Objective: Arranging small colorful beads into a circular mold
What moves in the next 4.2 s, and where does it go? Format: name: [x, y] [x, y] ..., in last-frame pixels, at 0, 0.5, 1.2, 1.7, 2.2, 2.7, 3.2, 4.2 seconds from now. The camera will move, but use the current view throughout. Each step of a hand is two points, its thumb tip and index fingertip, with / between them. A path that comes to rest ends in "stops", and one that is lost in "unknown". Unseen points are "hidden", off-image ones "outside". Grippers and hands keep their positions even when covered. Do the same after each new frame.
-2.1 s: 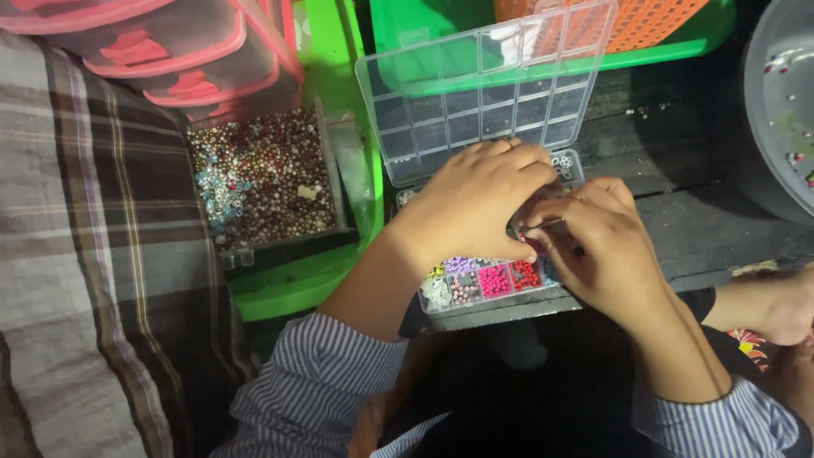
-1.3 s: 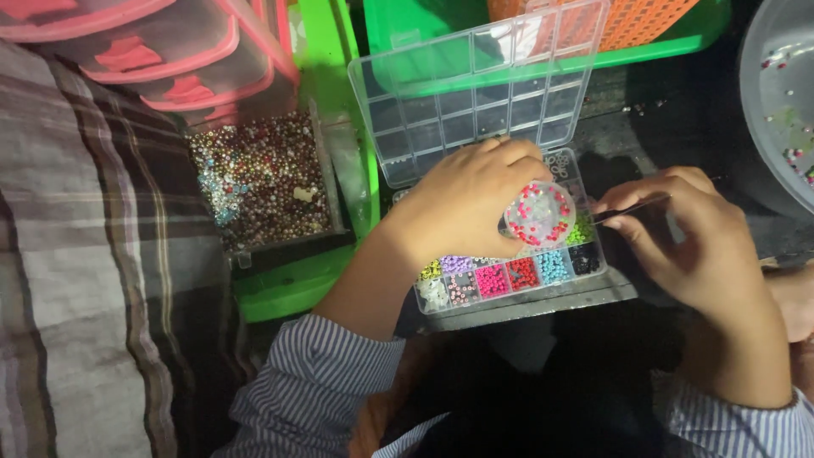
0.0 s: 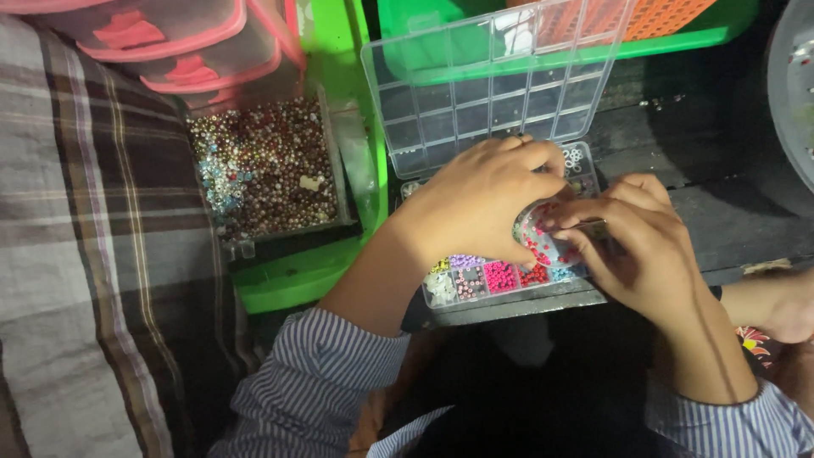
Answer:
thin metal tweezers: [581, 224] [573, 280] [583, 226] [576, 277] [572, 230] [579, 276] [576, 221] [572, 230]
left hand: [523, 257]/[543, 208] [513, 256]/[561, 202] [525, 251]/[549, 207] [522, 258]/[560, 204] [521, 254]/[552, 213] [521, 250]/[569, 203] [518, 256]/[538, 213] [518, 252]/[556, 207]
right hand: [565, 239]/[562, 224] [540, 292]/[544, 288] [561, 242]/[568, 226] [537, 291]/[545, 283] [551, 250]/[552, 230] [545, 290]/[554, 283] [555, 235]/[562, 221] [549, 235]/[547, 226]

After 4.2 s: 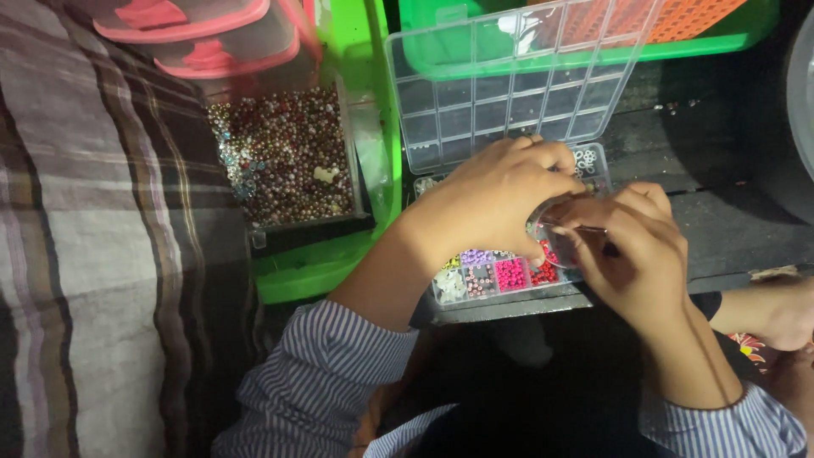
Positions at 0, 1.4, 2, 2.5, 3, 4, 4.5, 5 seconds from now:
small clear round cup of beads: [560, 230] [561, 232] [561, 231] [565, 231] [591, 173] [593, 140] [564, 224] [561, 223]
thin metal tweezers: [586, 229] [590, 225] [587, 222] [587, 226] [616, 260] [568, 266] [654, 219] [591, 250]
left hand: [529, 250]/[570, 206] [533, 256]/[575, 201] [537, 256]/[572, 205] [535, 257]/[573, 201] [558, 210]/[600, 136] [569, 177]/[587, 87] [527, 246]/[571, 197] [535, 249]/[573, 196]
right hand: [562, 233]/[561, 224] [561, 236]/[570, 224] [559, 241]/[569, 224] [556, 240]/[567, 226] [576, 268]/[599, 255] [535, 278]/[538, 266] [656, 219]/[680, 209] [573, 260]/[574, 249]

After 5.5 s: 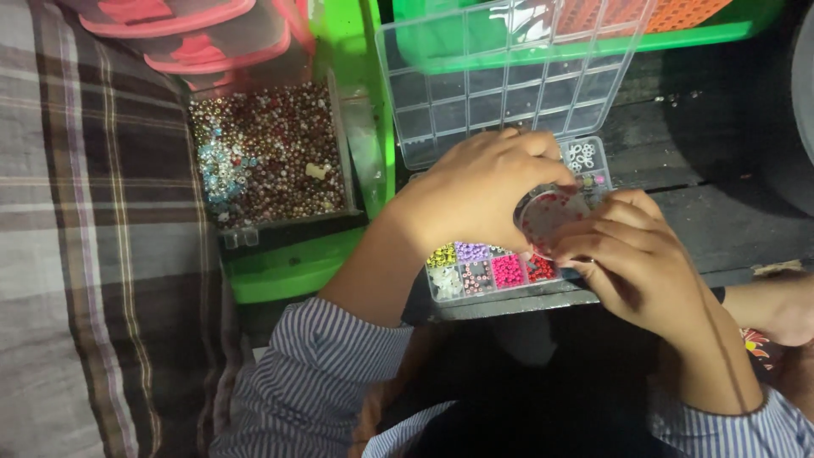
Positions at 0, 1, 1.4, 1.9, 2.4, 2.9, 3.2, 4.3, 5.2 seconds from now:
thin metal tweezers: [580, 258] [580, 257] [582, 259] [591, 263] [580, 268] [588, 271] [593, 291] [595, 283] [589, 297]
left hand: [528, 250]/[568, 194] [526, 257]/[568, 196] [529, 253]/[566, 203] [518, 267]/[568, 202] [516, 258]/[565, 202] [518, 255]/[565, 202] [518, 250]/[567, 202] [512, 259]/[568, 205] [512, 261]/[565, 207]
right hand: [563, 266]/[564, 259] [560, 264]/[563, 263] [562, 264]/[564, 263] [570, 271]/[571, 264] [564, 274]/[563, 272] [567, 273]/[566, 272] [560, 295]/[562, 293] [564, 288]/[564, 288] [566, 296]/[562, 298]

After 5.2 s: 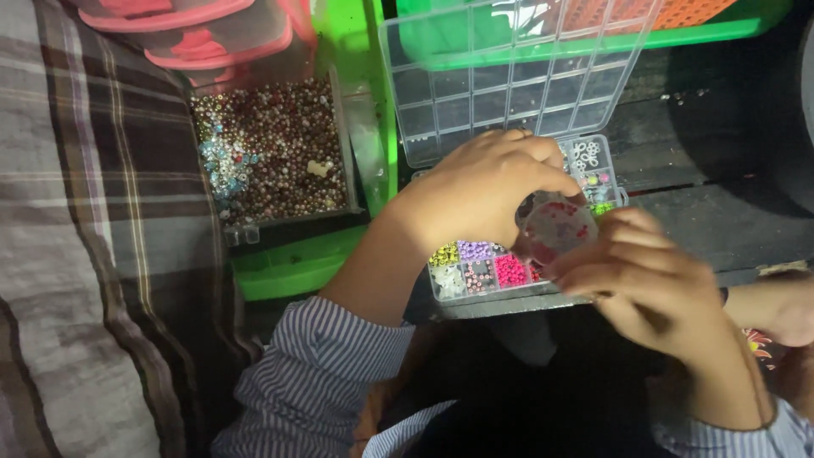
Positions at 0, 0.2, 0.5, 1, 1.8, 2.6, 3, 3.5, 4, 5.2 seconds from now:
thin metal tweezers: [595, 294] [607, 265] [599, 266] [609, 270] [602, 270] [580, 242] [572, 237] [598, 277] [601, 223] [573, 290]
left hand: [515, 257]/[570, 204] [520, 263]/[576, 198] [518, 267]/[577, 198] [516, 269]/[575, 203] [514, 267]/[573, 197] [512, 260]/[569, 198] [509, 259]/[567, 200] [514, 256]/[570, 206] [516, 259]/[554, 202] [517, 232]/[567, 190]
right hand: [572, 293]/[568, 295] [586, 277]/[587, 271] [584, 274]/[583, 275] [571, 275]/[579, 273] [569, 270]/[575, 270] [554, 245]/[555, 235] [549, 245]/[549, 235] [566, 280]/[565, 274] [580, 225]/[584, 215] [549, 291]/[548, 279]

